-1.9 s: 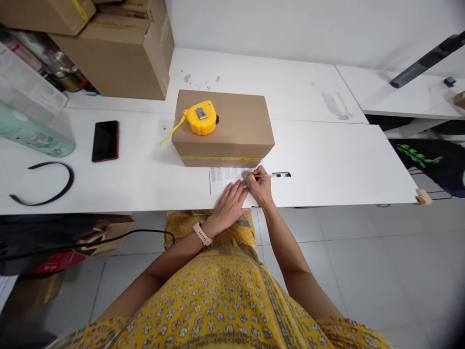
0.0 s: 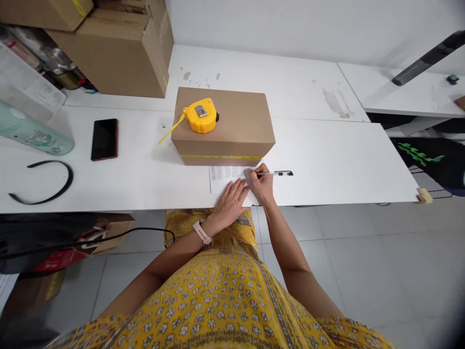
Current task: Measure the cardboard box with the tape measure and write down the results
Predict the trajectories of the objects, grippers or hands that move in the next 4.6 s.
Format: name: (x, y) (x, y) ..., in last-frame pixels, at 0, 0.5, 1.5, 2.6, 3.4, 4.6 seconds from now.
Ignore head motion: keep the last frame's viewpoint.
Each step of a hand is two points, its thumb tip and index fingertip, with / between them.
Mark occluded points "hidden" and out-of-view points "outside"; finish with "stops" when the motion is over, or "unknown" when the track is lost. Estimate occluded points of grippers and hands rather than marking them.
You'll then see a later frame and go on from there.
yellow tape measure: (201, 116) (201, 116) (202, 114) (138, 100) (157, 106) (157, 98)
black and clear pen: (272, 174) (273, 173) (295, 210) stops
right hand: (252, 172)/(257, 176) (252, 172)/(258, 176) (297, 178)/(292, 165) (282, 104)/(286, 104) (262, 107)/(260, 117) (262, 107)/(258, 112)

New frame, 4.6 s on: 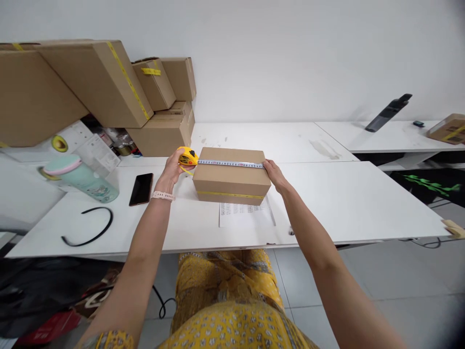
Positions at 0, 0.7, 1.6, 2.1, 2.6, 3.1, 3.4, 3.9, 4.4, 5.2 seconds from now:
yellow tape measure: (187, 158) (244, 241) (236, 214) (194, 198) (203, 200) (252, 252) (253, 254) (251, 254) (184, 210) (224, 232)
cardboard box with yellow tape strip: (231, 175) (231, 175) (231, 175) (234, 176) (241, 179) (240, 177) (240, 176) (240, 176) (239, 189) (250, 174)
left hand: (186, 148)/(187, 151) (247, 244)/(246, 223) (240, 208)/(241, 207) (198, 198)/(194, 189) (217, 206)/(209, 186) (265, 259)/(257, 235) (267, 261)/(258, 236) (263, 267)/(254, 236) (187, 208)/(186, 201) (232, 248)/(232, 219)
right hand: (263, 159)/(260, 162) (246, 146)/(249, 154) (241, 138)/(243, 147) (276, 183)/(273, 174) (270, 153)/(263, 155) (268, 151)/(258, 144) (266, 154)/(250, 149) (267, 152)/(254, 143) (276, 179)/(279, 162) (309, 179)/(303, 166)

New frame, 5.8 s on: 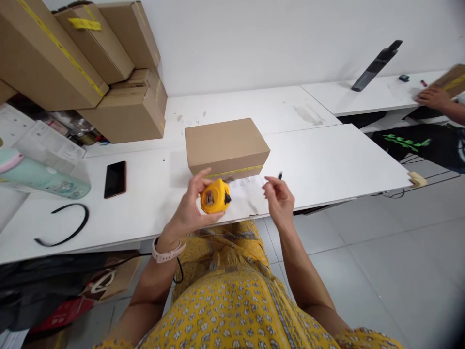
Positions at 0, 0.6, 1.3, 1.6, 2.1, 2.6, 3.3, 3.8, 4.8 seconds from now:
yellow tape measure: (215, 197) (211, 145) (207, 144) stops
black and clear pen: (279, 180) (281, 189) (272, 187) (271, 178) (270, 179) (270, 178) stops
left hand: (224, 213)/(210, 170) (222, 158)/(220, 146) (256, 216)/(254, 192) stops
right hand: (267, 185)/(265, 181) (284, 180)/(281, 176) (251, 181)/(251, 182) (251, 178)/(254, 181) (251, 180)/(256, 184) (251, 181)/(256, 184) (252, 179)/(256, 184) stops

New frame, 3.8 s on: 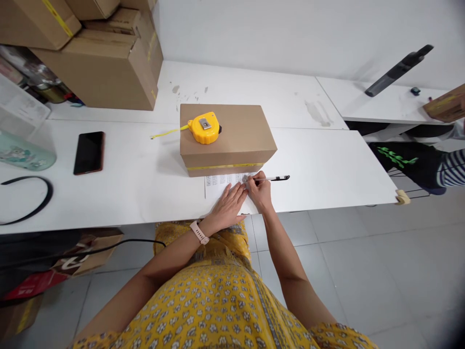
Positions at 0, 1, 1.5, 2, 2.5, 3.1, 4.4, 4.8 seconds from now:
yellow tape measure: (205, 128) (205, 128) (205, 128) (205, 128) (205, 128) (205, 128) (212, 138) (234, 174)
black and clear pen: (270, 178) (272, 178) (271, 179) (272, 178) (271, 178) (272, 179) (287, 211) (287, 211)
right hand: (249, 177)/(252, 182) (251, 176)/(254, 181) (250, 175)/(254, 181) (251, 176)/(254, 181) (251, 176)/(255, 182) (252, 176)/(255, 181) (296, 177)/(291, 168) (279, 164)/(261, 163)

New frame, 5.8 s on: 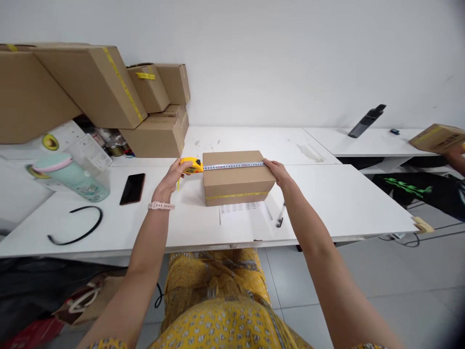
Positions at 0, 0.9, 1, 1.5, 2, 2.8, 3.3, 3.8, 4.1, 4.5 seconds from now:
yellow tape measure: (191, 166) (253, 207) (254, 202) (264, 211) (207, 209) (238, 211) (245, 219) (237, 223) (194, 204) (197, 203)
cardboard box with yellow tape strip: (237, 177) (237, 177) (237, 177) (237, 177) (237, 177) (240, 163) (238, 162) (238, 163) (239, 176) (241, 177)
left hand: (192, 162)/(192, 164) (266, 201)/(261, 203) (266, 191)/(263, 198) (278, 200)/(264, 200) (222, 213)/(207, 198) (252, 211)/(240, 200) (259, 223)/(249, 212) (251, 230)/(240, 210) (204, 205)/(191, 194) (205, 203)/(195, 194)
right hand: (262, 159)/(264, 165) (242, 145)/(246, 148) (240, 144)/(245, 148) (239, 148)/(245, 152) (283, 158)/(273, 159) (257, 143)/(251, 141) (255, 143)/(244, 140) (256, 144)/(248, 138) (260, 160)/(256, 150) (269, 182)/(278, 169)

